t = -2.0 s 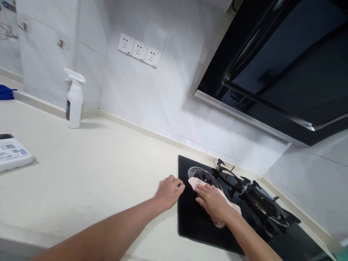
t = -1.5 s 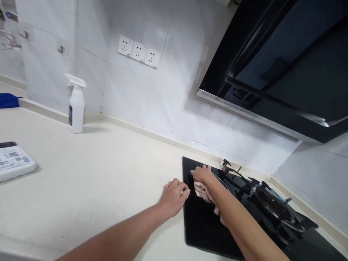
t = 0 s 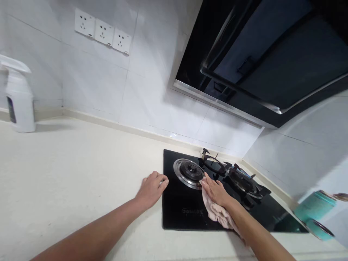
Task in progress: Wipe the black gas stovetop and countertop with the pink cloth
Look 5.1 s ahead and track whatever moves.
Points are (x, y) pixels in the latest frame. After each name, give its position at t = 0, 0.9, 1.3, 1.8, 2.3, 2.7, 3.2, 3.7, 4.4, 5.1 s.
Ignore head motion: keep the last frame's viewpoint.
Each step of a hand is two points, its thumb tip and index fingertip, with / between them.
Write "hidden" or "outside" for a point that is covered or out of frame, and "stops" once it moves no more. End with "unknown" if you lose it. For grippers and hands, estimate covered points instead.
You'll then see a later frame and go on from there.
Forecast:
pink cloth: (219, 210) (210, 193) (207, 187) (204, 183) (208, 184) (206, 184) (211, 191) (214, 198) (209, 196) (199, 189)
right hand: (204, 186)/(199, 182) (203, 164)/(201, 164) (198, 157)/(195, 162) (192, 155)/(189, 161) (192, 161)/(193, 166) (192, 166)/(194, 164) (198, 173)/(200, 168) (202, 178)/(203, 178) (198, 185)/(200, 186) (184, 175)/(185, 174)

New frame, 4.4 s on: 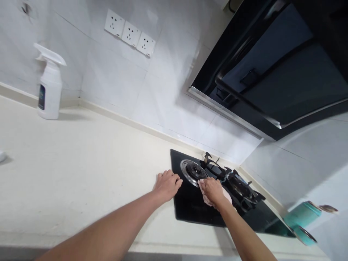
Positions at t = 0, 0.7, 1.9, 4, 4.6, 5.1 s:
pink cloth: (212, 196) (204, 188) (185, 167) (215, 191) (198, 209) (216, 185)
right hand: (203, 185)/(203, 186) (191, 174)/(191, 174) (182, 161)/(185, 160) (211, 183)/(212, 184) (196, 194)/(192, 193) (218, 173)/(214, 170)

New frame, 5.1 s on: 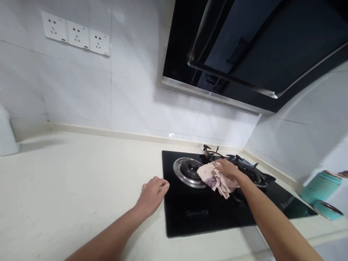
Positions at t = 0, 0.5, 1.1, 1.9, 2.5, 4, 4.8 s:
pink cloth: (217, 179) (213, 178) (194, 196) (270, 249) (237, 179) (171, 157) (166, 194)
left hand: (168, 183)/(170, 190) (169, 182)/(170, 188) (169, 182)/(170, 187) (168, 182)/(169, 187) (168, 182)/(168, 188) (163, 179)/(162, 173) (153, 168)/(157, 169)
right hand: (217, 165)/(214, 163) (208, 173)/(211, 169) (190, 197)/(191, 191) (272, 244)/(254, 228) (237, 175)/(234, 172) (174, 158)/(168, 155) (171, 202)/(162, 194)

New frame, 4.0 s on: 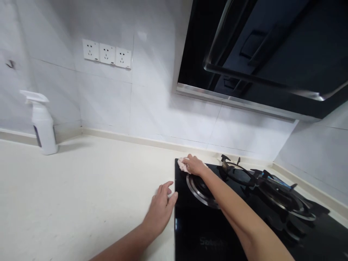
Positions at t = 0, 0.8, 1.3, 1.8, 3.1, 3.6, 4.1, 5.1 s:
pink cloth: (184, 165) (177, 210) outside outside (188, 215) (224, 246) outside outside
left hand: (174, 192)/(173, 183) (165, 178)/(168, 179) (167, 182)/(170, 184) (169, 182)/(172, 184) (170, 182)/(173, 183) (168, 183)/(171, 185) (173, 186)/(175, 189) (173, 186)/(175, 189)
right hand: (187, 166)/(182, 163) (182, 220)/(172, 208) outside outside (171, 223)/(175, 212) outside/(221, 247) outside outside

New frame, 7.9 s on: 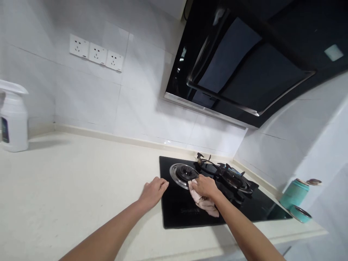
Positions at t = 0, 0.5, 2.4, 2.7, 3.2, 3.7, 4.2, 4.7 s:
pink cloth: (202, 199) (178, 190) (175, 163) (177, 164) (189, 167) (195, 176) (202, 189) (197, 196)
right hand: (192, 182)/(195, 185) (176, 174)/(175, 177) (177, 168)/(174, 171) (177, 165)/(175, 169) (187, 167)/(187, 164) unknown

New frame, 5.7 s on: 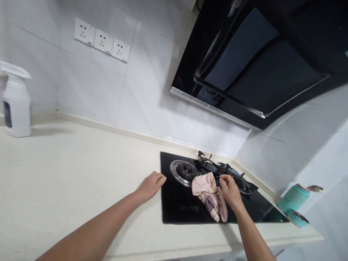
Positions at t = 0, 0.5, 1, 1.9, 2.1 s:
pink cloth: (209, 194) (211, 187) (212, 194) (214, 193) (216, 196)
right hand: (219, 179)/(218, 179) (196, 190)/(192, 188) (205, 170)/(204, 177) (196, 185)/(192, 185) (197, 184)/(194, 186)

